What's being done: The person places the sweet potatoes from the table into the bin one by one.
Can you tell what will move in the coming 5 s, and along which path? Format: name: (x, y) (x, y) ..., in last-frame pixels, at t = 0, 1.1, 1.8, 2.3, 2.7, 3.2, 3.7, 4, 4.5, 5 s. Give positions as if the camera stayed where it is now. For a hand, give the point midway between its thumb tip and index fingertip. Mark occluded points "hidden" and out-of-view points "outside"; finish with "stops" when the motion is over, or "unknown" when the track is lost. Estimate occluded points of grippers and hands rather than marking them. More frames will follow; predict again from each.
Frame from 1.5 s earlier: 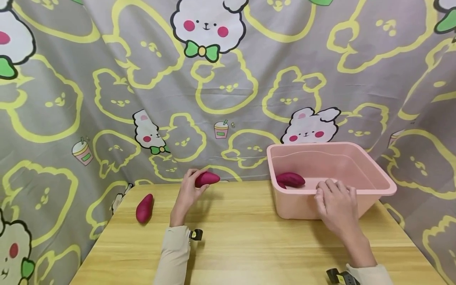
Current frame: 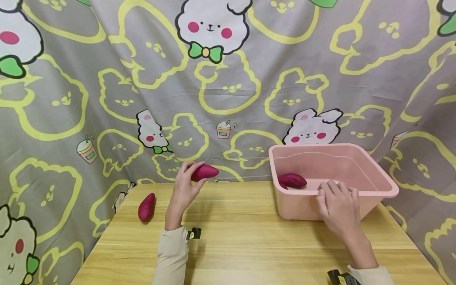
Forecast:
purple sweet potato: (204, 172) (205, 170) (213, 169) (220, 170) (225, 170) (230, 170) (236, 168) (240, 169) (247, 170) (255, 171)
left hand: (205, 172) (206, 169) (214, 170) (221, 171) (226, 171) (232, 170) (237, 169) (241, 169) (249, 170) (257, 171)

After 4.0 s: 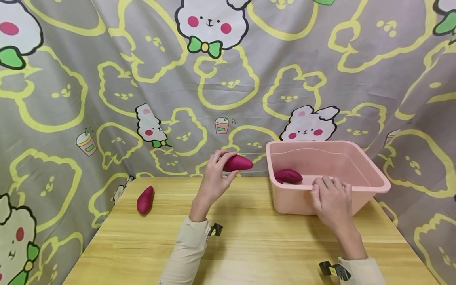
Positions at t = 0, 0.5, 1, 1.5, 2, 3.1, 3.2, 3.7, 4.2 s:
purple sweet potato: (237, 163) (244, 164) (252, 165) (261, 166) (271, 168) (285, 171) (286, 172) hidden hidden
left hand: (238, 163) (245, 164) (253, 165) (263, 166) (274, 168) (288, 170) (288, 171) (291, 173) (289, 175)

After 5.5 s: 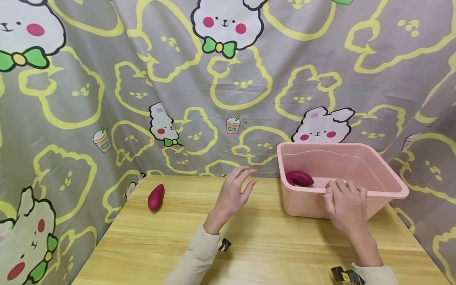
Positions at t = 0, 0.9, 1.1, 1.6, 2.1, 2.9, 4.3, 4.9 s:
left hand: (258, 177) (225, 177) (217, 174) (195, 170) (178, 170) (164, 177) (154, 191) (155, 194)

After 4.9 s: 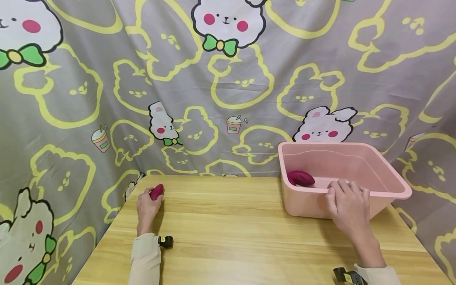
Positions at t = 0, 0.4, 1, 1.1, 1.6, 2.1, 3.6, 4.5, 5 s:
purple sweet potato: (155, 194) (155, 194) (155, 190) (154, 189) (156, 183) (159, 179) (179, 173) (195, 174) (204, 175)
left hand: (154, 194) (155, 193) (153, 189) (153, 189) (155, 181) (158, 177) (179, 170) (196, 170) (204, 171)

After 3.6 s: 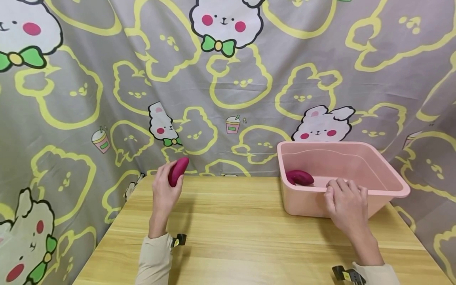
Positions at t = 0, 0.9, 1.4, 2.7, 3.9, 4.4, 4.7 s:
purple sweet potato: (177, 172) (193, 173) (201, 173) (226, 173) (250, 168) (260, 168) (266, 168)
left hand: (178, 170) (195, 170) (203, 171) (229, 172) (251, 168) (262, 168) (268, 167)

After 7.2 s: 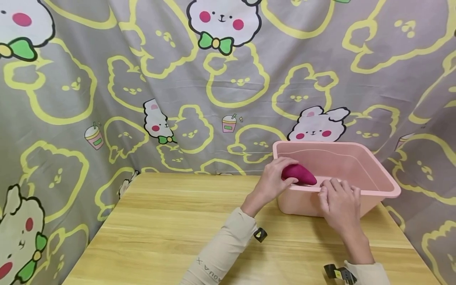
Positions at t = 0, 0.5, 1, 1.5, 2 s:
left hand: (300, 171) (302, 174) (297, 175) (283, 172) (270, 172)

